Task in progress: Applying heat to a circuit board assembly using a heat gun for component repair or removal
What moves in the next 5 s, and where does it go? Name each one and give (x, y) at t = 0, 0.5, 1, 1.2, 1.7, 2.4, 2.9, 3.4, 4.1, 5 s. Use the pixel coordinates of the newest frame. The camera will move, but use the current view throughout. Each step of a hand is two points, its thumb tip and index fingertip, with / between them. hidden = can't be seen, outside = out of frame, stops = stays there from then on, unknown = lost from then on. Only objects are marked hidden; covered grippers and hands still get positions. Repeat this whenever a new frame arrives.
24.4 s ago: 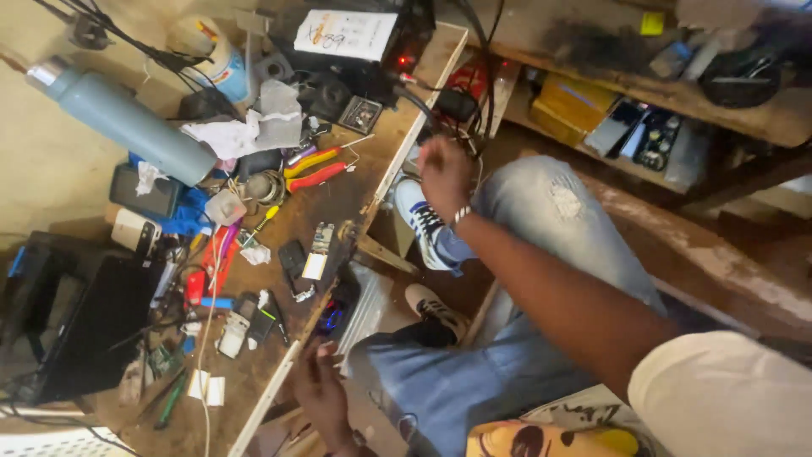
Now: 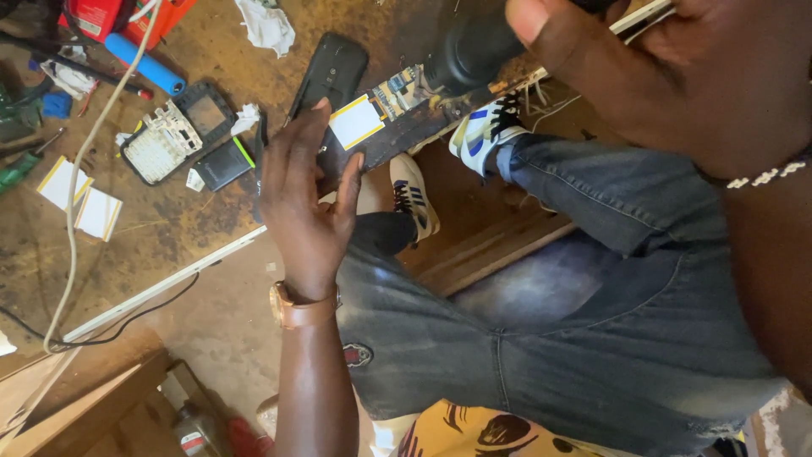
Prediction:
black heat gun with hose: hidden hidden (499, 35) (515, 30) (540, 21) (535, 34) (529, 17) (517, 29) (508, 35) (504, 39)
left hand: (354, 148)/(332, 112) (354, 148)/(331, 111) (347, 159)/(304, 114) (158, 141)/(87, 109) outside outside (149, 35)/outside (363, 141)/(332, 95) stops

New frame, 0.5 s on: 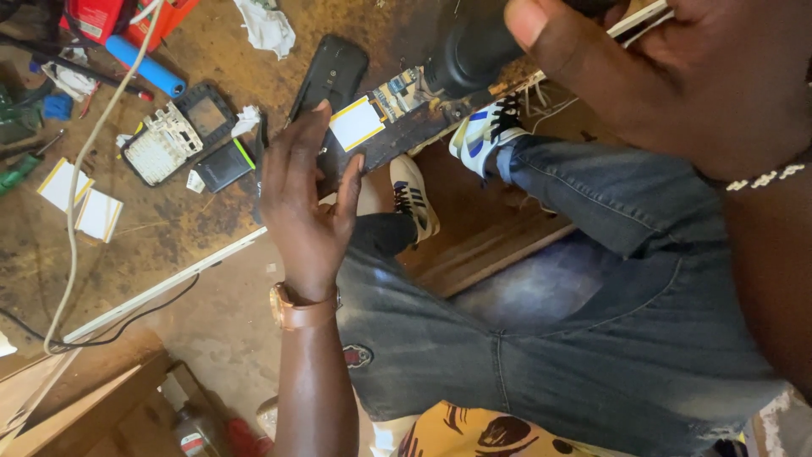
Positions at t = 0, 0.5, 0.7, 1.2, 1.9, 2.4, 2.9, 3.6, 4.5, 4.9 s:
black heat gun with hose: hidden (499, 37) (515, 33) (540, 24) (535, 37) (529, 20) (517, 32) (508, 38) stops
left hand: (355, 150)/(332, 113) (347, 160)/(305, 116) (159, 143)/(88, 111) outside outside (150, 38)/outside (363, 143)/(332, 97) stops

